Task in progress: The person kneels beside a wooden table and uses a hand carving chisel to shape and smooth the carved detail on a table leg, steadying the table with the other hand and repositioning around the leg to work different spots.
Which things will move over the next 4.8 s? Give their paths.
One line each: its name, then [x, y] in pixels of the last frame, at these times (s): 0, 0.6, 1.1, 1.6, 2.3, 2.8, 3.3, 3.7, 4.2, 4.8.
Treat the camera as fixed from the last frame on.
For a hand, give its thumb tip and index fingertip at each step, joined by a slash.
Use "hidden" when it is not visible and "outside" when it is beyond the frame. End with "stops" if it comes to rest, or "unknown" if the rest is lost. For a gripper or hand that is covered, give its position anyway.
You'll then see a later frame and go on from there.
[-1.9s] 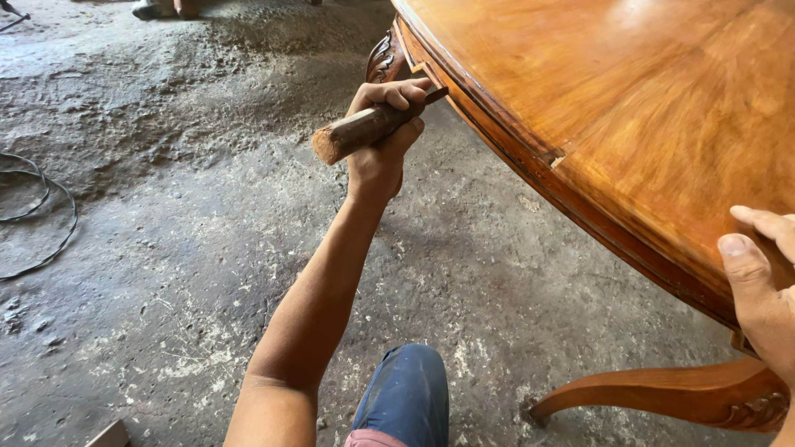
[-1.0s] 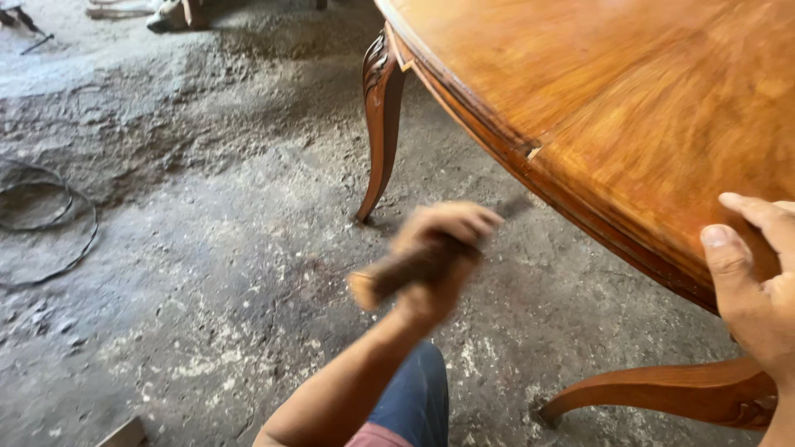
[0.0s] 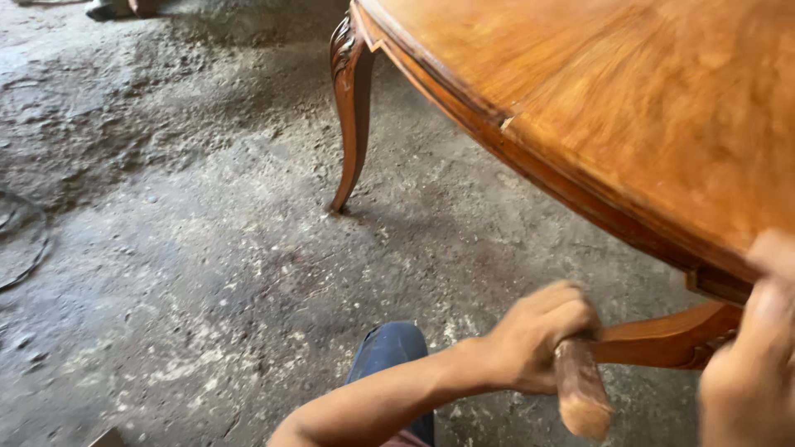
wooden-handled carving chisel: [575, 366] [551, 345] hidden hidden [580, 412] [741, 446] [765, 376] [745, 338] [728, 324] [692, 310]
left hand: [593, 368]/[594, 337] [512, 181]/[480, 166] [360, 20]/[333, 10] [505, 284]/[495, 234] [509, 260]/[511, 276] [593, 274]/[588, 225] [699, 369]/[725, 345] [672, 220]/[644, 170] [659, 223]/[638, 162] [646, 241]/[637, 162]

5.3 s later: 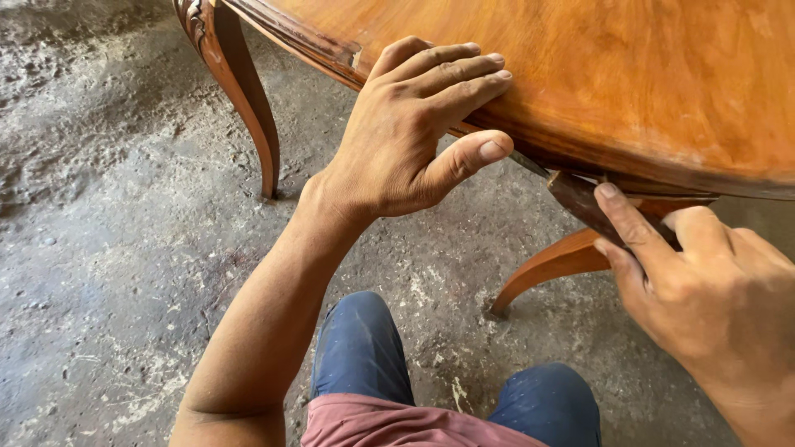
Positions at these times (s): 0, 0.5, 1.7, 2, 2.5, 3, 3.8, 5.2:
wooden-handled carving chisel: [584, 202] [624, 239] [699, 344] [672, 316] [646, 305] [632, 282] [631, 288] [626, 288]
left hand: [507, 153]/[502, 74] [510, 150]/[498, 70] [580, 268]/[570, 232] [609, 206]/[617, 144] [533, 143]/[577, 93] [537, 137]/[576, 90] [535, 129]/[568, 92] [534, 128]/[566, 91]
right hand: [602, 248]/[601, 191] [643, 297]/[656, 236] [676, 379]/[738, 370] [676, 359]/[712, 320] [634, 342]/[677, 326] [624, 327]/[648, 276] [621, 331]/[650, 279] [611, 332]/[644, 284]

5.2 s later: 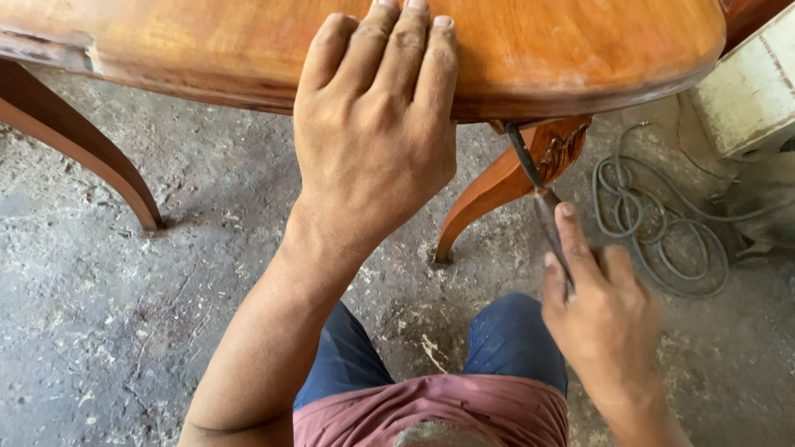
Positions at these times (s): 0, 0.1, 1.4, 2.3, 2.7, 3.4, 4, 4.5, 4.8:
wooden-handled carving chisel: [549, 217] [552, 214] [571, 212] [564, 209] [558, 211] [562, 223] [623, 207] [609, 223] [632, 210]
left hand: [406, 80]/[427, 23] [405, 81]/[427, 23] [422, 78]/[426, 17] [422, 73]/[425, 20] [422, 75]/[424, 20] [407, 80]/[426, 23] [404, 85]/[430, 43] [382, 110]/[422, 54] [384, 110]/[424, 53]
right hand: [547, 264]/[565, 209] [553, 263]/[567, 207] [568, 262]/[578, 207] [564, 259]/[569, 205] [559, 255]/[569, 199] [565, 265]/[574, 211] [620, 224]/[637, 178] [636, 221]/[611, 182] [660, 201]/[632, 178]

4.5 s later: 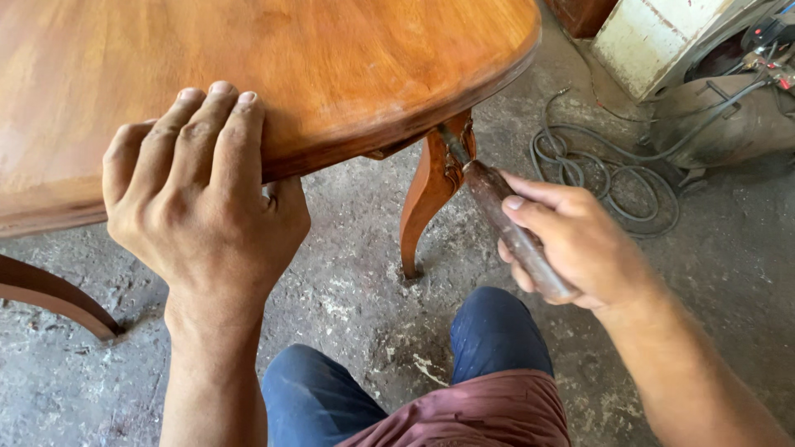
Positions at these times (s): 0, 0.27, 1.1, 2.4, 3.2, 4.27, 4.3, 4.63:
wooden-handled carving chisel: [501, 207] [521, 189] [513, 144] [525, 241] [520, 244] [505, 209] [502, 206] [481, 221]
left hand: [229, 176]/[244, 118] [229, 177]/[244, 117] [252, 151]/[253, 98] [412, 176]/[435, 134] [452, 230]/[458, 208] [381, 115]/[325, 75] [379, 115]/[325, 77] [369, 120]/[323, 85]
right hand: [517, 201]/[494, 169] [536, 175]/[515, 158] [550, 154]/[505, 142] [526, 256]/[523, 239] [523, 267]/[530, 228] [500, 234]/[503, 182] [497, 232]/[498, 179] [472, 240]/[478, 186]

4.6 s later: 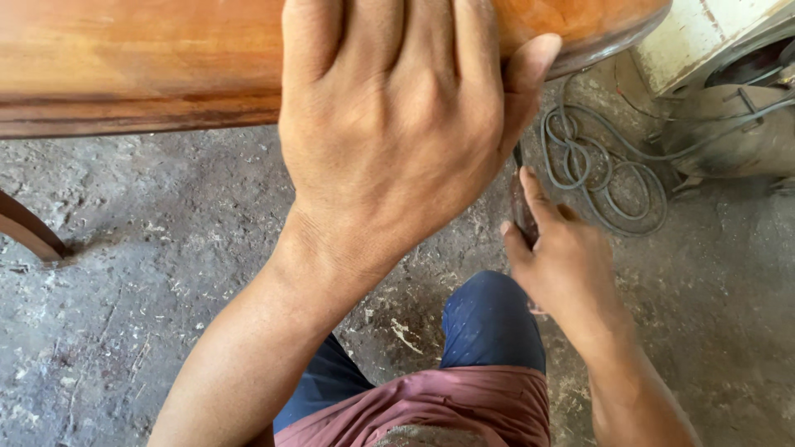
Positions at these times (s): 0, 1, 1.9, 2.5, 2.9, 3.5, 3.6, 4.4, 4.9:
wooden-handled carving chisel: [523, 209] [524, 208] [540, 182] [530, 199] [535, 200] [545, 196] [538, 202] [510, 240] [485, 206]
left hand: [492, 62]/outside [486, 66]/[417, 36] [491, 54]/[411, 17] [486, 53]/[411, 56] [484, 49]/[415, 61] [483, 50]/[421, 78] [485, 46]/[419, 77] [475, 56]/[418, 73] [478, 73]/[428, 28]
right hand: [507, 227]/[529, 168] [509, 222]/[535, 160] [515, 202]/[542, 144] [509, 222]/[529, 156] [521, 221]/[540, 160] [529, 216]/[542, 153] [522, 223]/[542, 159] [512, 206]/[497, 194] [481, 213]/[489, 173]

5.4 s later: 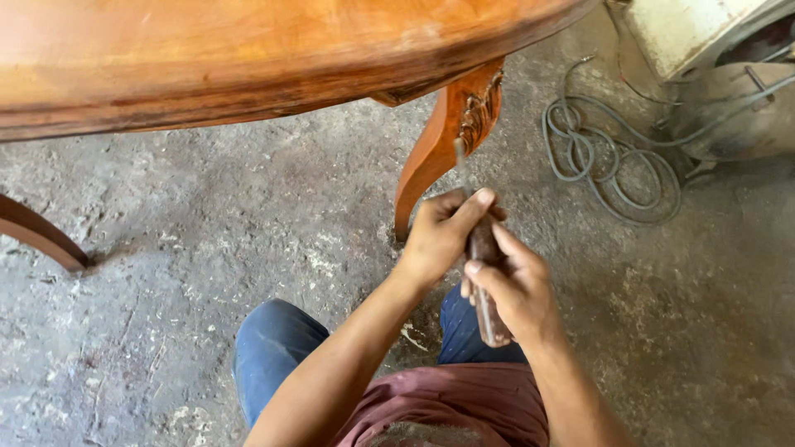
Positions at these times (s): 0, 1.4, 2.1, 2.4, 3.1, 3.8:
wooden-handled carving chisel: [479, 242] [493, 198] [503, 202] [496, 187] [526, 257] [499, 238]
left hand: [487, 197]/[490, 203] [497, 140]/[505, 166] [496, 149]/[507, 167] [494, 126]/[510, 148] [430, 120]/[428, 144] [413, 188]/[408, 198]
right hand: [471, 265]/[482, 208] [476, 215]/[496, 158] [498, 256]/[526, 181] [490, 240]/[511, 176] [516, 303]/[545, 250] [495, 277]/[515, 232]

